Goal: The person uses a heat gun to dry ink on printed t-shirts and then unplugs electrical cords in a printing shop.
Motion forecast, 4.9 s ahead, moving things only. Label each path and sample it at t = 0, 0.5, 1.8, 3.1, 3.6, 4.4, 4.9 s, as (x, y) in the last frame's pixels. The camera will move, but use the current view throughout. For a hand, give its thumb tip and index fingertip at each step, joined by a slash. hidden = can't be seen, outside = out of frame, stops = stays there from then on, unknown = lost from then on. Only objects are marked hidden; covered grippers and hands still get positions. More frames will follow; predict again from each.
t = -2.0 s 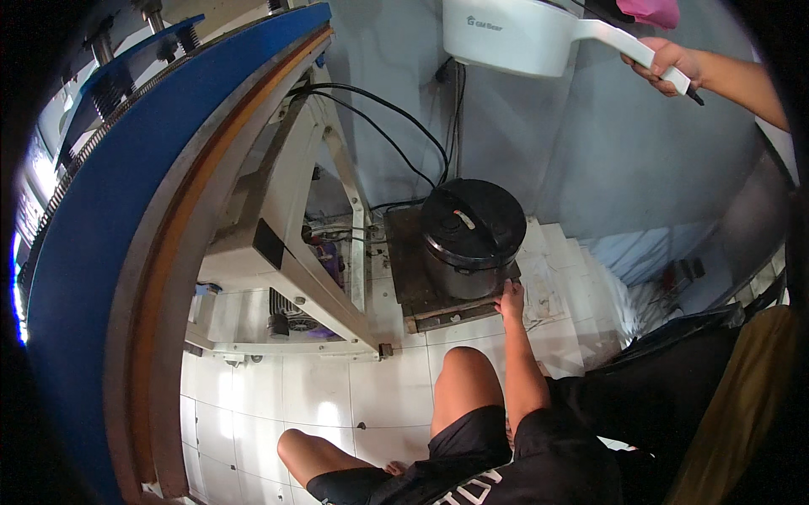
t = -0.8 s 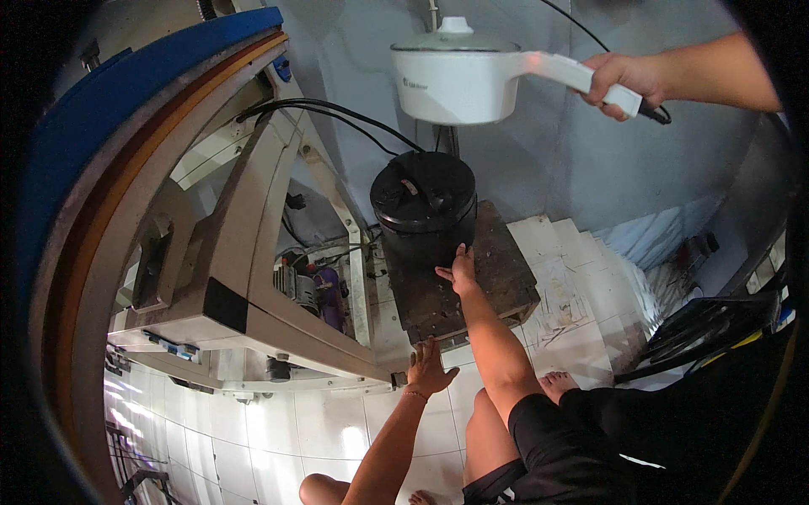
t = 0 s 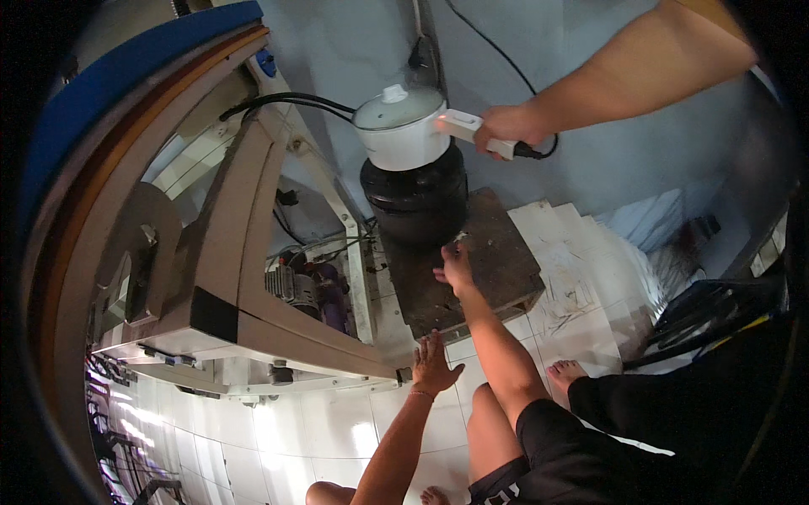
black rice cooker: (416, 199) (383, 163) stops
left hand: (462, 367)/(436, 333) (458, 359)/(431, 327) (422, 394)/(414, 378) unknown
right hand: (447, 246)/(455, 244) (493, 303)/(500, 283) (467, 322)/(479, 300) (497, 426)/(523, 441) outside outside outside

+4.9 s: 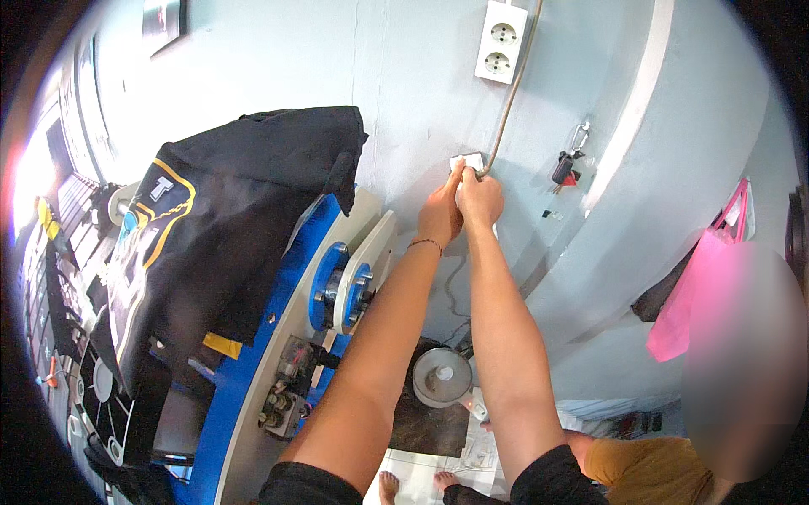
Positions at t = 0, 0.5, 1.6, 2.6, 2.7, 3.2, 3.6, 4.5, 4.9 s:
long white power strip: (468, 170) (471, 173) (477, 202) (506, 251) (497, 262) (445, 346) (410, 390) hidden hidden
plug with brown cord: (479, 173) (471, 177) (501, 67) (501, 66) (501, 66) (501, 66) (501, 66) (501, 66) hidden
left hand: (461, 205)/(461, 161) (469, 197)/(460, 156) (467, 206)/(464, 160) (527, 183)/(503, 162) (538, 162)/(512, 141) unknown
right hand: (469, 169)/(472, 187) (484, 171)/(472, 187) (510, 58)/(496, 82) (504, 247)/(524, 227) (492, 259)/(513, 235) (444, 366)/(444, 332) (419, 406)/(415, 383) unknown

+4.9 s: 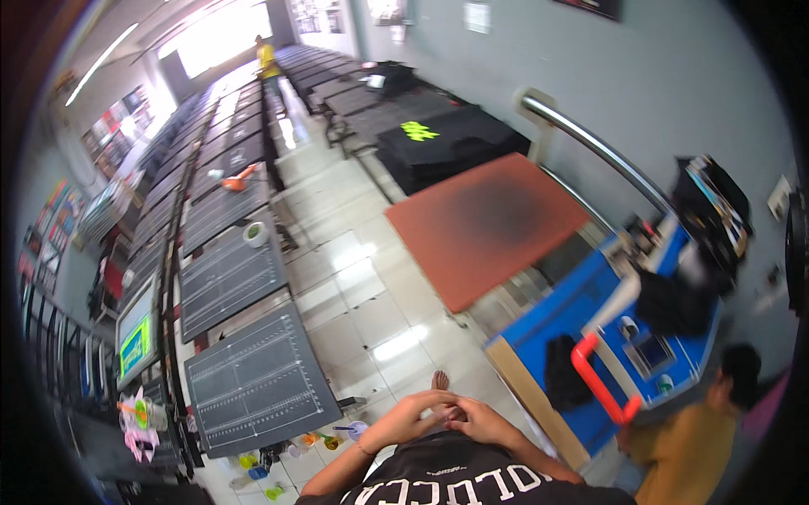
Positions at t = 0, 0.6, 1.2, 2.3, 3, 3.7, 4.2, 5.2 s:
orange heat gun: (239, 181) (239, 181) (239, 181) (249, 133) (246, 113) (238, 123) (220, 145) (219, 148)
left hand: (447, 413)/(457, 399) (325, 243)/(328, 242) (253, 188)/(251, 195) (271, 201)/(271, 206) (264, 143)/(253, 150) (258, 162)/(249, 168) (239, 179)/(233, 188) (250, 171)/(248, 180)
right hand: (446, 420)/(446, 404) (409, 241)/(417, 249) (313, 174)/(314, 172) (263, 133)/(260, 136) (257, 112)/(257, 114) (249, 119)/(246, 125) (229, 141)/(232, 144) (228, 143)/(231, 147)

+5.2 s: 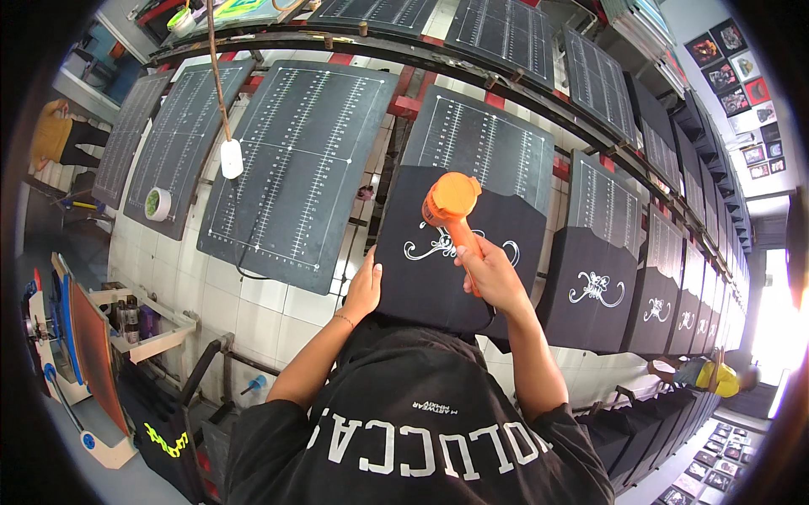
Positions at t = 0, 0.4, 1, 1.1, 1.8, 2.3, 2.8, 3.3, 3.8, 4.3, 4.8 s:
orange heat gun: (453, 208) (435, 239) (427, 234) (429, 232) (426, 242) (437, 247) (457, 249) (463, 247) (469, 249) (472, 248) (483, 245)
left hand: (379, 265)/(374, 247) (375, 264)/(375, 249) (374, 262)/(379, 252) (375, 262)/(379, 251) (374, 262)/(379, 251) (374, 274)/(369, 258) (312, 416)/(315, 413) (306, 421)/(319, 424) (305, 427)/(311, 426) (301, 441)/(303, 433) (324, 452)/(327, 440)
right hand: (461, 247)/(458, 252) (449, 276)/(445, 276) (443, 274)/(440, 278) (444, 274)/(441, 276) (443, 283)/(438, 279) (453, 287)/(447, 280) (469, 288)/(462, 284) (472, 289)/(462, 284) (471, 293)/(461, 290) (473, 294)/(462, 286) (483, 290)/(469, 284)

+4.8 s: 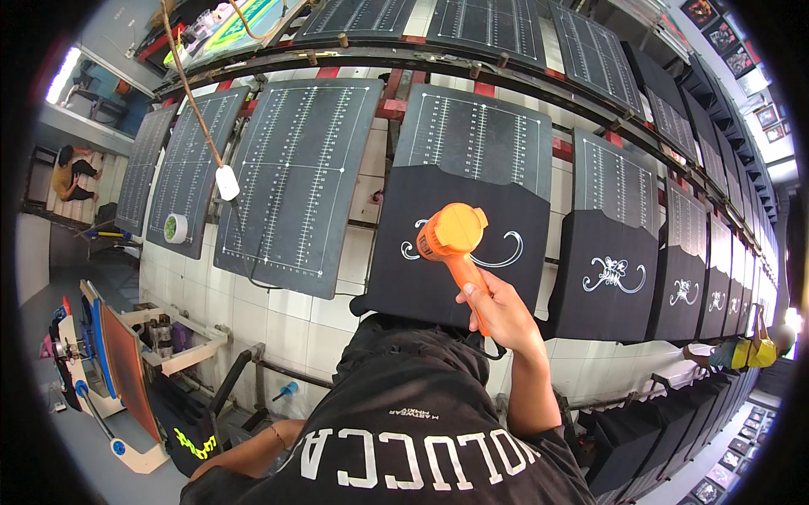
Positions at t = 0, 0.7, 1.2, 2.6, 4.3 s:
orange heat gun: (455, 237) (459, 227) (434, 204) (452, 224) (502, 221)
left hand: (330, 449)/(337, 438) (354, 271)/(355, 270) (393, 249)/(378, 233) (394, 251)/(374, 231) (436, 241)/(423, 211)
right hand: (469, 284)/(459, 279) (470, 270)/(464, 269) (446, 242)/(444, 250) (465, 262)/(462, 267) (507, 260)/(499, 266)

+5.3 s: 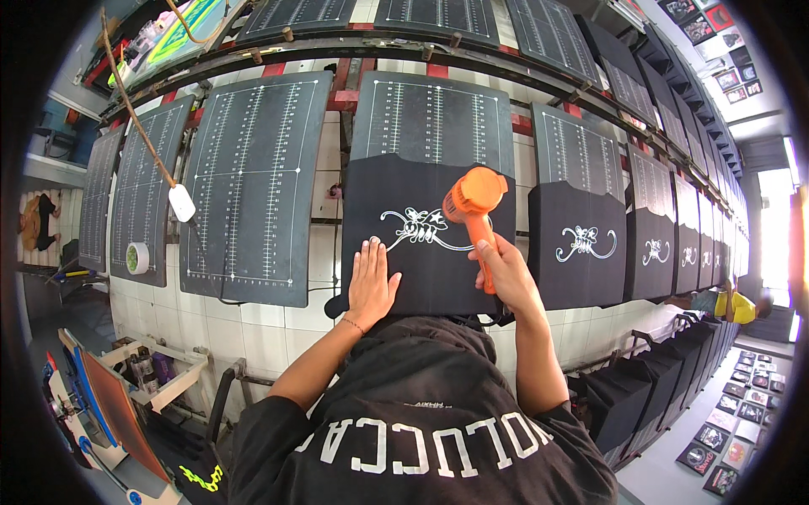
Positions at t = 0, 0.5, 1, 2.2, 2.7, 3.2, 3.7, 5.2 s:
orange heat gun: (477, 201) (463, 229) (492, 240) (472, 205) (446, 197) (385, 222) (403, 242) (606, 225)
left hand: (397, 275)/(380, 245) (396, 271)/(378, 241) (404, 249)/(386, 219) (399, 266)/(375, 243) (399, 269)/(376, 245) (323, 268)/(296, 250) (255, 284)/(253, 282) (420, 276)/(408, 275)
right hand: (482, 241)/(473, 245) (474, 270)/(467, 271) (502, 281)/(493, 276) (490, 245)/(479, 246) (466, 233)/(456, 236) (414, 256)/(403, 251) (431, 282)/(426, 269) (614, 262)/(608, 268)

